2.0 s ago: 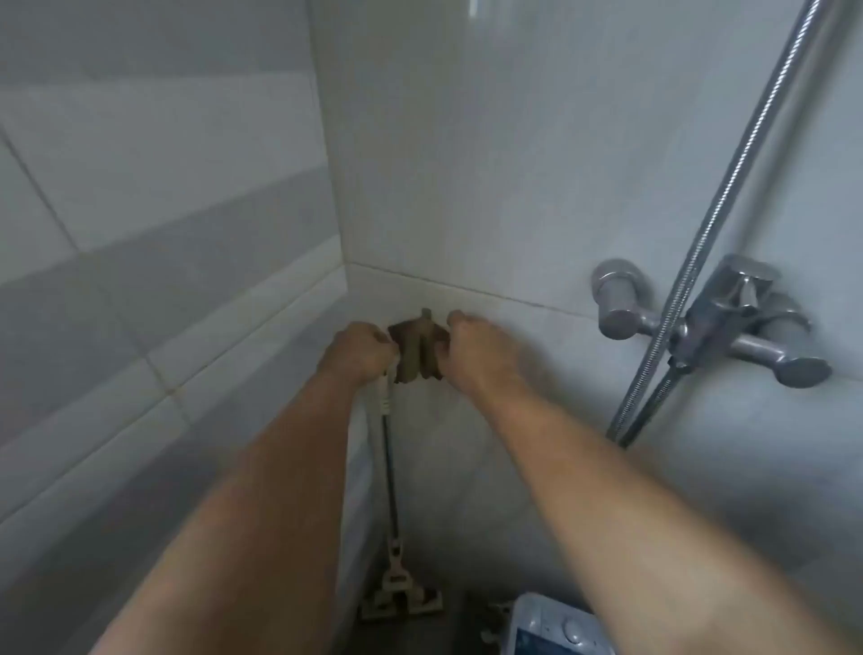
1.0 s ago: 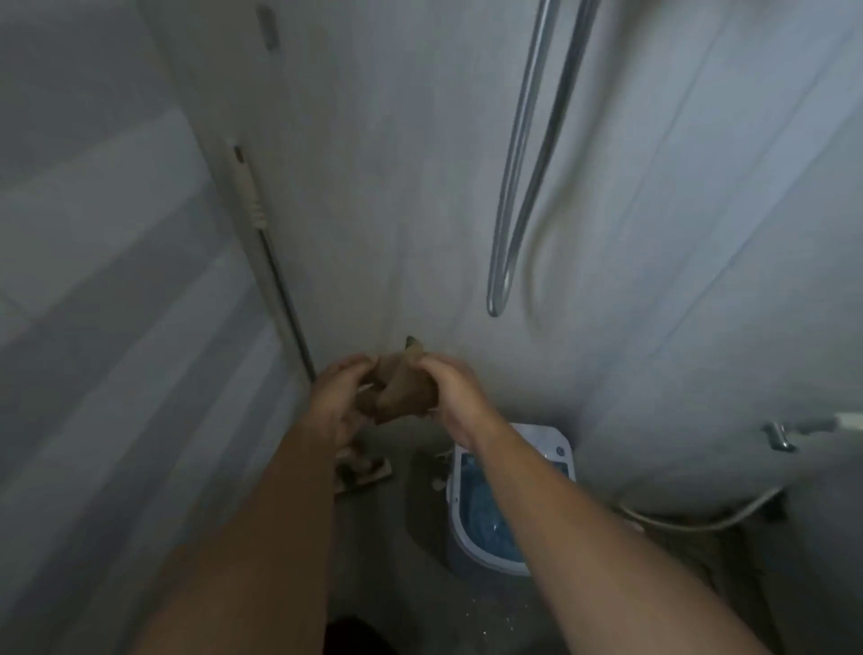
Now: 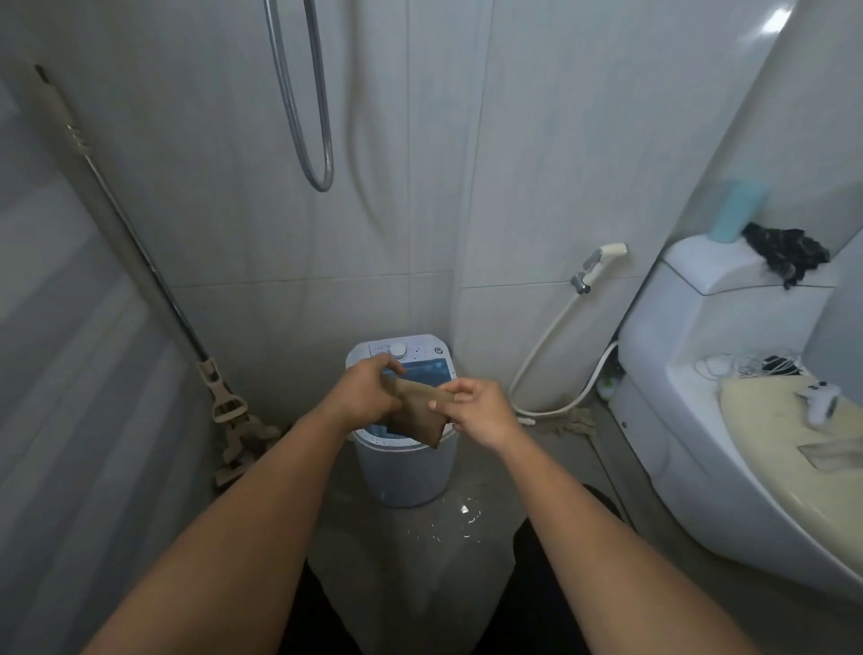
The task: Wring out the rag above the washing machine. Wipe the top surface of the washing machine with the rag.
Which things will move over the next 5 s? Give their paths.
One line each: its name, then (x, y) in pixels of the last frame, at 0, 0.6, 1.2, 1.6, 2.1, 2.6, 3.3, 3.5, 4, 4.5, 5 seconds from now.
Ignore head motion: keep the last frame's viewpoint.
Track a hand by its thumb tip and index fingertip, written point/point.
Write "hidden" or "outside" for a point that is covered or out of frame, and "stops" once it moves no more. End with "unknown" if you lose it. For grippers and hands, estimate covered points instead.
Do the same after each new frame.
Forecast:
brown rag: (417, 411) (434, 400) (430, 393) (429, 385) (424, 390) (452, 405) (432, 411) (427, 417) (383, 372) (350, 352) (353, 353)
left hand: (395, 402)/(404, 377) (410, 382)/(407, 385) (417, 385)/(404, 365) (412, 379)/(404, 366) (414, 381)/(407, 389) (435, 409)/(446, 397) (415, 396)/(422, 403) (396, 386)/(399, 401) (343, 407)/(345, 406) stops
right hand: (433, 410)/(439, 400) (446, 379)/(445, 387) (444, 381)/(442, 380) (435, 375)/(434, 372) (447, 368)/(460, 357) (451, 373)/(425, 392) (416, 417)/(420, 398) (424, 405)/(419, 400) (378, 371)/(375, 367) (353, 354)/(351, 347) (357, 356)/(360, 349)

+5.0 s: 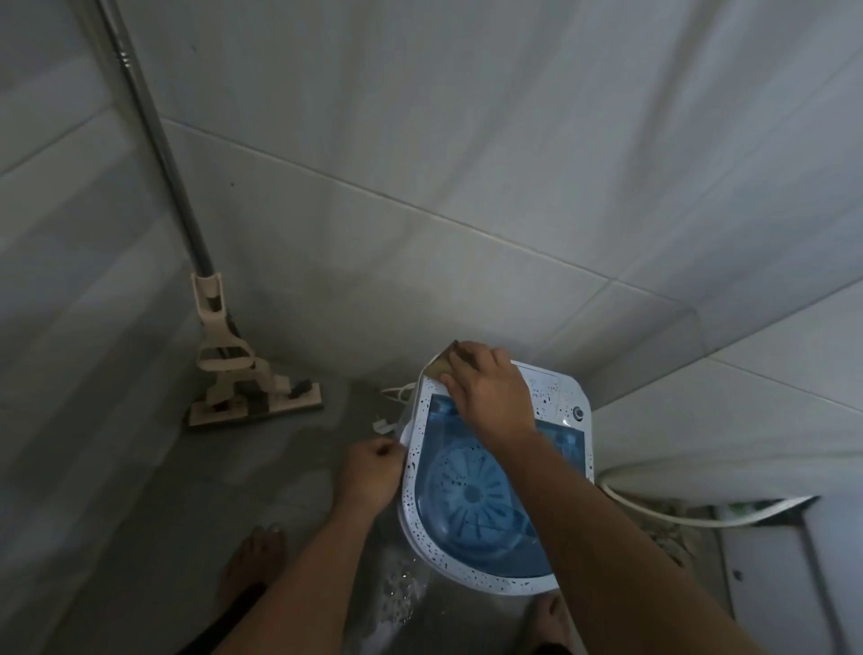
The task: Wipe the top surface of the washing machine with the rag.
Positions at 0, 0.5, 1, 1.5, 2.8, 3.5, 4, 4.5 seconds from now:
brown rag: (444, 362) (438, 365) (437, 369) (438, 368) (467, 364) (470, 390) (473, 381) (448, 344)
left hand: (402, 446)/(411, 451) (400, 445)/(410, 453) (402, 447)/(409, 440) (407, 443)/(411, 415) stops
right hand: (450, 374)/(456, 358) (448, 371)/(448, 352) (442, 380)/(443, 365) (441, 380)/(441, 363) (466, 377)/(468, 360) (476, 409)/(470, 387) (482, 394)/(473, 377) (456, 368)/(448, 345)

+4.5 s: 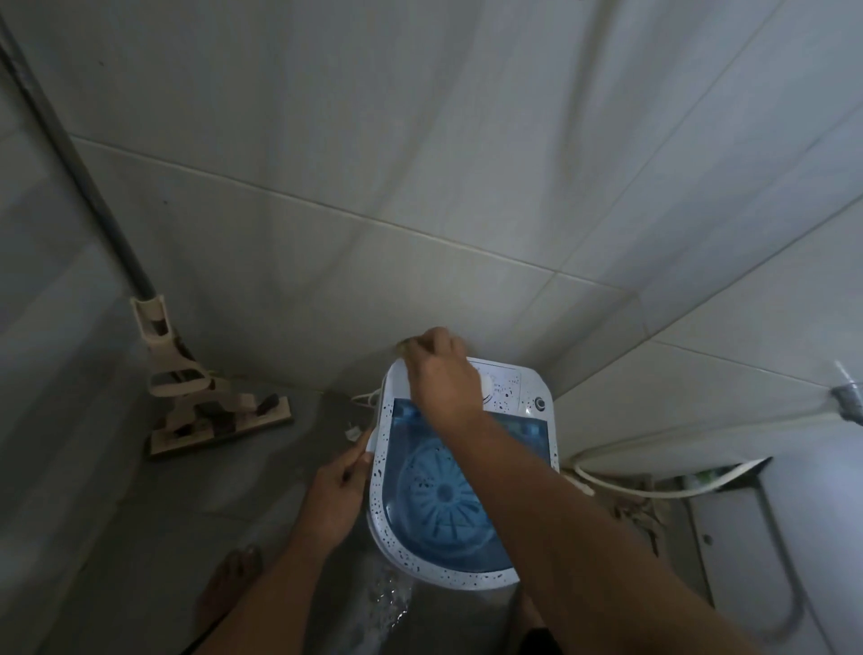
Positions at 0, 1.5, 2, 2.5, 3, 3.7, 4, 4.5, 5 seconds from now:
brown rag: (407, 347) (503, 417) (503, 412) (499, 407) (481, 364) (533, 373) (495, 371) (525, 400) (527, 363)
right hand: (417, 371)/(407, 348) (509, 434)/(496, 415) (517, 435)/(500, 404) (511, 430)/(500, 402) (488, 368)/(470, 359) (529, 371)/(531, 395) (507, 387)/(493, 368) (524, 413)/(516, 397) (531, 371)/(524, 354)

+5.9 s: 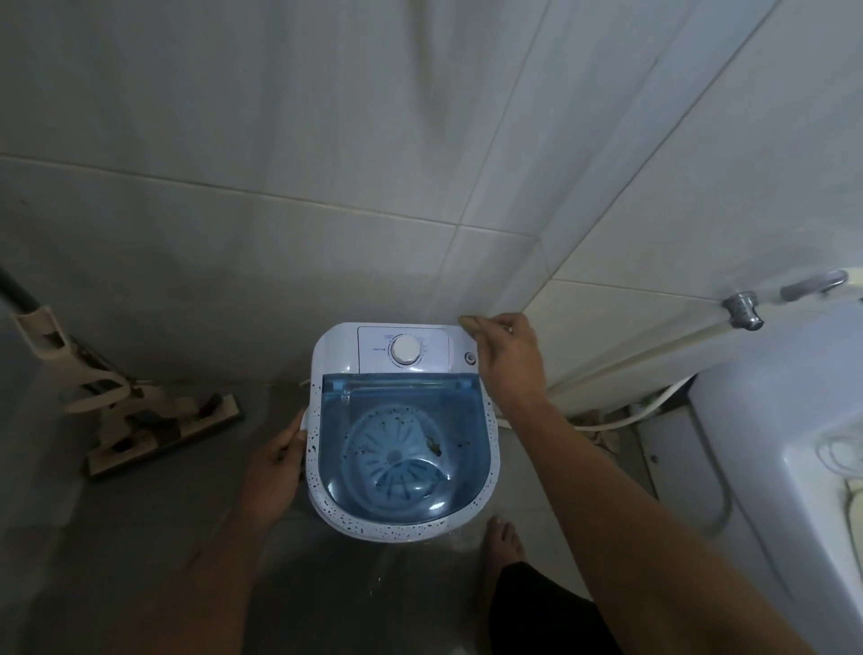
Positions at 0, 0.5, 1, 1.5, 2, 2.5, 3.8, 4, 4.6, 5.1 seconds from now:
brown rag: (473, 324) (480, 377) (474, 344) (494, 426) (493, 405) (498, 453) (403, 554) (430, 534) (352, 552) (370, 522)
right hand: (481, 335)/(474, 320) (483, 387)/(474, 368) (477, 354)/(470, 344) (492, 434)/(483, 415) (488, 408)/(488, 386) (494, 461)/(493, 436) (404, 588)/(405, 546) (434, 566)/(438, 527) (351, 587)/(344, 548) (376, 553)/(366, 520)

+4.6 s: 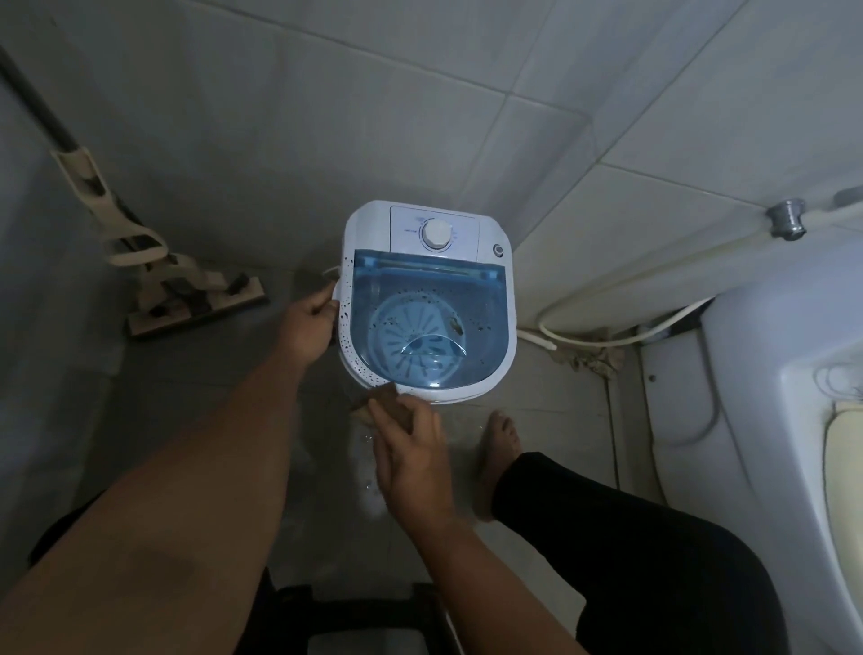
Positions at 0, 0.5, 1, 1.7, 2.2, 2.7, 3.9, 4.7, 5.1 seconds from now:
brown rag: (379, 402) (394, 382) (359, 362) (340, 342) (345, 220) (350, 264) (347, 281) (340, 295) (354, 393)
right hand: (377, 429)/(372, 399) (399, 407)/(391, 381) (368, 391)/(356, 365) (345, 366)/(337, 347) (342, 226)/(341, 222) (361, 284)/(351, 270) (362, 301)/(348, 284) (353, 309)/(338, 294) (376, 408)/(356, 402)

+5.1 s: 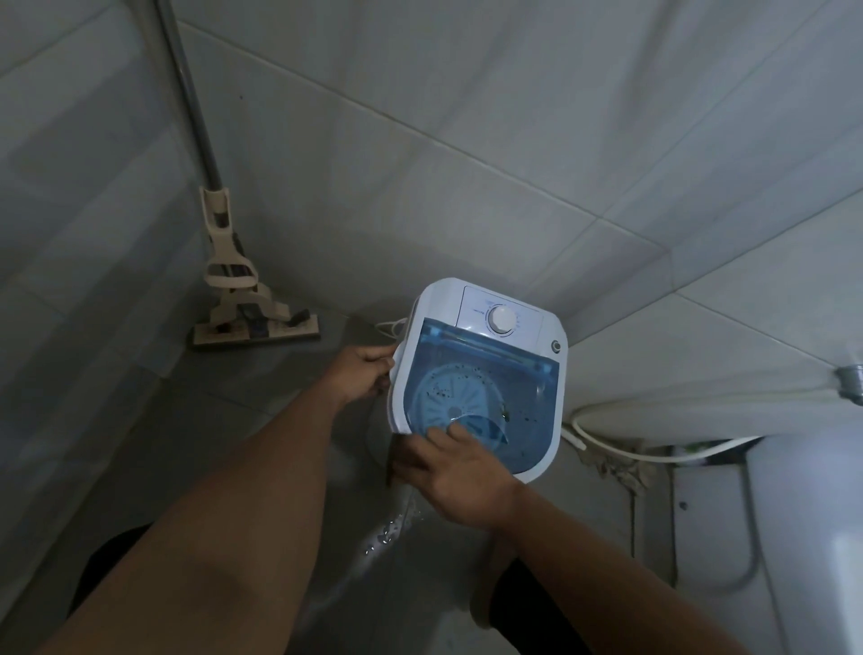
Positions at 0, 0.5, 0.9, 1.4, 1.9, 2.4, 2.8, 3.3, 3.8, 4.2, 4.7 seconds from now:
brown rag: (396, 456) (393, 426) (439, 367) (415, 401) (424, 393) (546, 375) (446, 385) (440, 405) (475, 403) (488, 421) (486, 429)
right hand: (415, 477)/(396, 466) (408, 446)/(393, 429) (449, 387)/(440, 357) (425, 430)/(415, 402) (432, 420)/(423, 395) (539, 384)/(539, 366) (454, 413)/(447, 385) (439, 432)/(435, 404) (463, 426)/(462, 403) (481, 441)/(473, 418) (480, 450)/(474, 427)

